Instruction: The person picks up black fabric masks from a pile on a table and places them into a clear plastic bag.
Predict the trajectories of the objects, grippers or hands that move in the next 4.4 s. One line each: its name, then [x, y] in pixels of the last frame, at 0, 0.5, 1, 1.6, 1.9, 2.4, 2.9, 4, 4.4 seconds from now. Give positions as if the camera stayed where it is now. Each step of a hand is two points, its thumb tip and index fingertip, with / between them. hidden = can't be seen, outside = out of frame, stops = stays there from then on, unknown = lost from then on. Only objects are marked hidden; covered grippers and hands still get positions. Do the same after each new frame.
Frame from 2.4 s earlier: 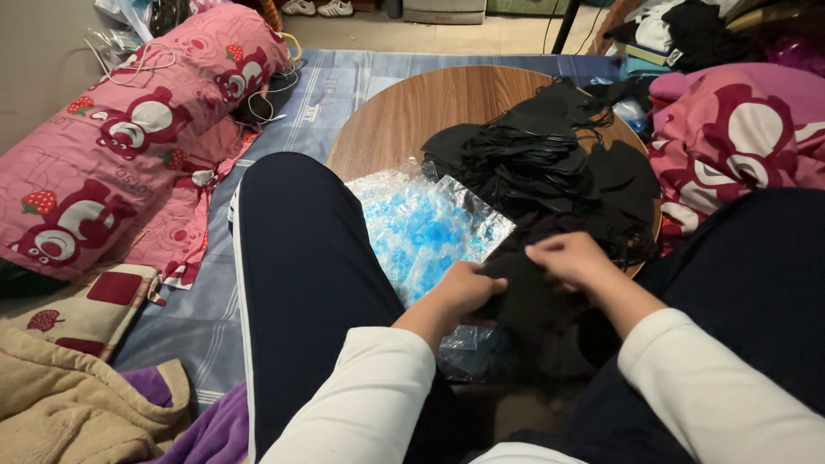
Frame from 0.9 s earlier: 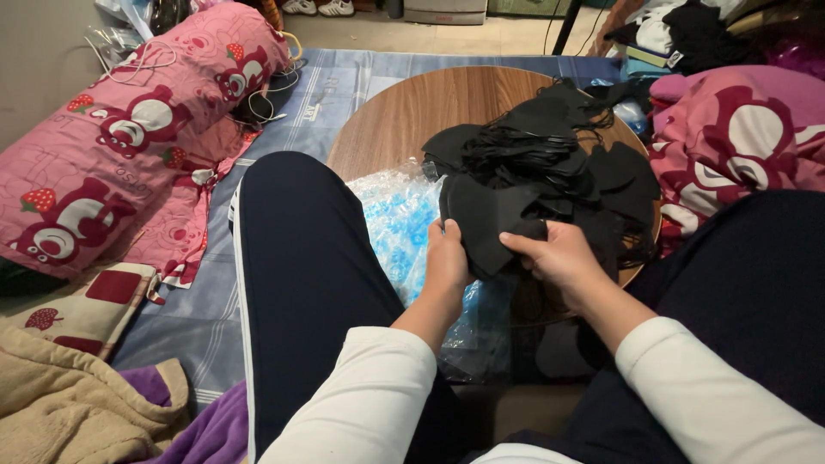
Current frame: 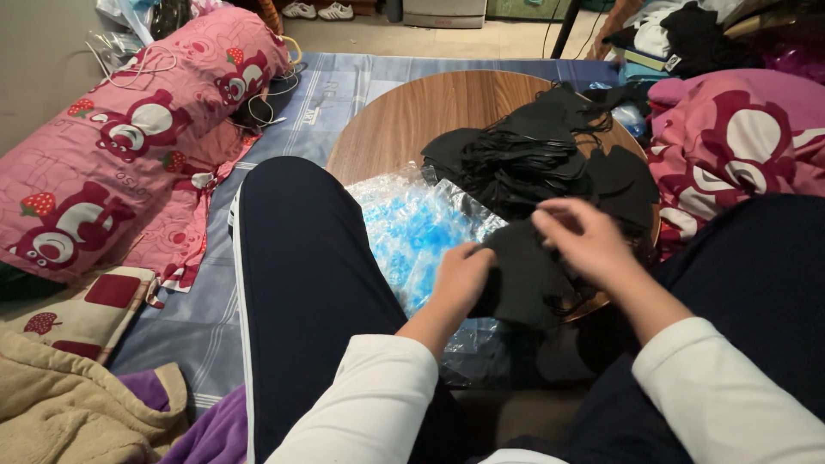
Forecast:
stack of black fabric masks: [522, 273] [520, 270] [528, 275] [516, 264] [512, 256] [497, 247] [505, 243] [498, 221] [511, 244]
black fabric mask: hidden [600, 237] [600, 237] [580, 244] [577, 228] [568, 221] [547, 223] hidden hidden
left hand: [493, 259]/[495, 255] [484, 236]/[490, 236] [508, 255]/[503, 259] [489, 250]/[486, 249] [479, 246]/[478, 241] [470, 241]/[464, 226] [462, 231]/[463, 230] [454, 222]/[465, 230] [486, 234]/[486, 234]
right hand: [536, 219]/[541, 211] [527, 227]/[528, 224] [524, 236]/[526, 234] [615, 238]/[619, 257] [608, 214]/[623, 198] [603, 185]/[596, 172] [591, 191]/[606, 181] [487, 261]/[489, 272] [529, 207]/[533, 201]

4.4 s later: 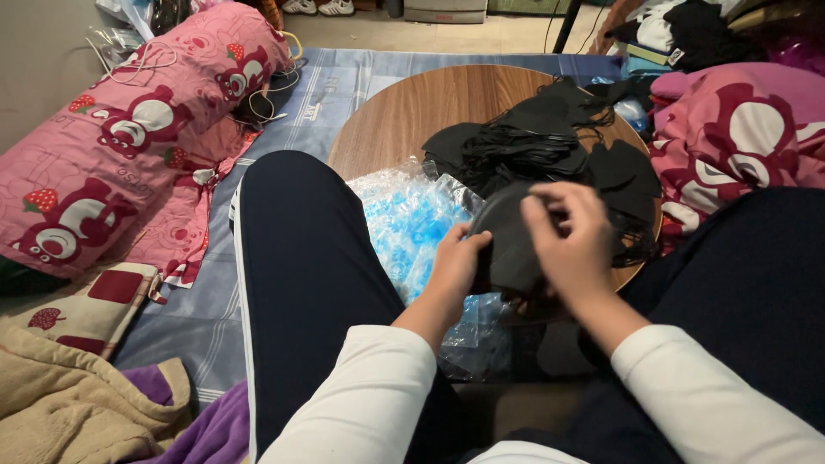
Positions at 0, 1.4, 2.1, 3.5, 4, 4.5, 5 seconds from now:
stack of black fabric masks: [511, 238] [518, 266] [527, 274] [542, 218] [531, 220] [540, 208] [565, 188]
clear plastic bag: hidden hidden hidden [451, 288] [476, 199] [485, 191] [520, 162]
left hand: [486, 229]/[485, 229] [489, 223]/[493, 221] [500, 238]/[508, 233] [427, 285]/[428, 283] [467, 223]/[425, 205] [473, 214]/[454, 209] [481, 206]/[484, 222]
right hand: [528, 201]/[532, 196] [525, 216]/[528, 219] [522, 225]/[530, 225] [553, 213]/[575, 205] [554, 224]/[569, 214] [551, 212]/[557, 203] [582, 194]/[591, 189]

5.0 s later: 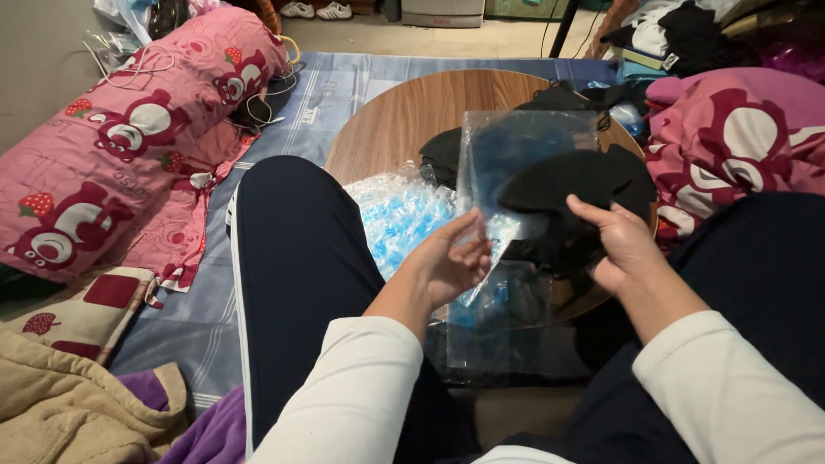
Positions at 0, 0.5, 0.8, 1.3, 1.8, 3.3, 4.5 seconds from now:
stack of black fabric masks: [561, 193] [557, 192] [559, 188] [560, 191] [514, 274] [507, 224] [504, 224]
clear plastic bag: [516, 168] [497, 170] [495, 171] [461, 211] [485, 213] [498, 209] [508, 224]
left hand: [478, 211]/[481, 226] [461, 206]/[477, 213] [419, 217]/[482, 212] [438, 226]/[438, 190] [456, 241]/[475, 192] [511, 237]/[486, 251] [520, 248]/[507, 261]
right hand: [578, 199]/[586, 195] [573, 196]/[582, 193] [574, 190]/[579, 188] [583, 179]/[576, 176] [525, 268]/[516, 243] [535, 223]/[545, 222] [542, 217]/[560, 223]

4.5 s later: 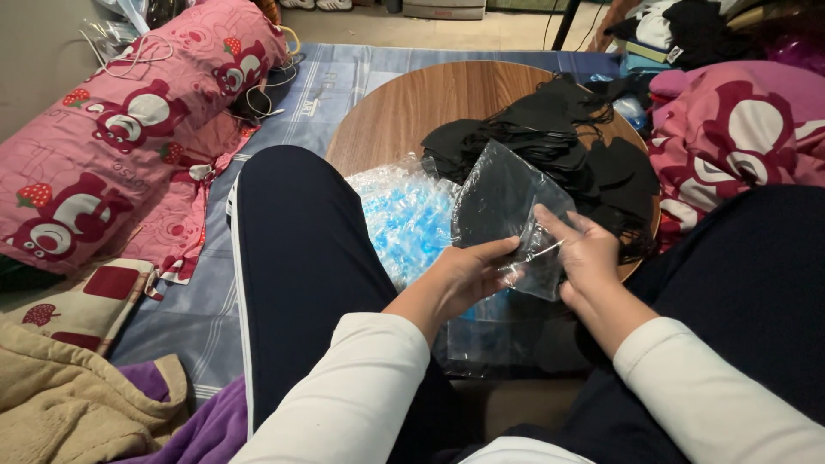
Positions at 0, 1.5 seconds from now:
stack of black fabric masks: [507, 217] [527, 254]
clear plastic bag: [511, 217] [525, 264]
left hand: [523, 241]/[509, 254] [501, 262]/[491, 256]
right hand: [545, 210]/[563, 216] [558, 253]/[555, 197]

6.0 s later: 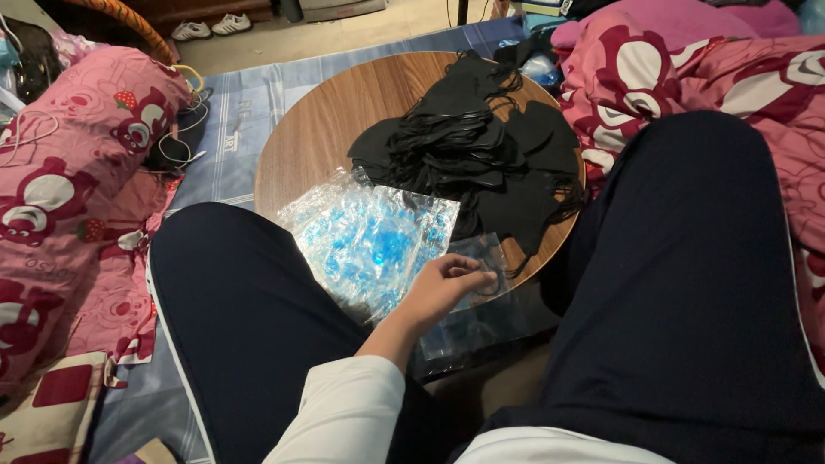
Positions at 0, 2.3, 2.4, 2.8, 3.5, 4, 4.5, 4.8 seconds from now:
black fabric mask: [518, 214] [518, 214] [518, 214] [518, 214] [518, 214] [518, 214] [509, 211] [502, 200]
left hand: [498, 276]/[481, 268] [500, 288]/[483, 277] [500, 288]/[484, 277] [498, 291]/[483, 280] [488, 287]/[477, 276] [491, 286]/[478, 273] [490, 284]/[478, 271] [472, 270]/[461, 262]

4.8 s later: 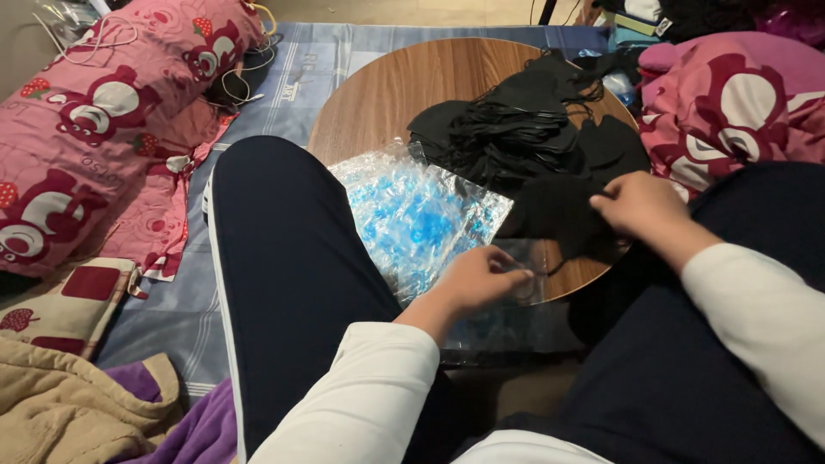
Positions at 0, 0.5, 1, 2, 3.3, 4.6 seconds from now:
black fabric mask: [561, 213] [535, 259] [505, 277] [485, 249] [512, 251] [510, 272]
black fabric mask: hidden hidden [593, 203] [561, 177] [511, 231] [511, 266]
left hand: [523, 277]/[508, 267] [502, 233]/[470, 219] [490, 267]/[482, 270] [456, 239]/[459, 245] [482, 226]/[480, 226] [493, 258]/[486, 251]
right hand: [598, 205]/[609, 201] [551, 231]/[536, 224] [559, 249]/[549, 224] [596, 167]/[587, 159] [529, 216]/[534, 208] [559, 245]/[544, 230]

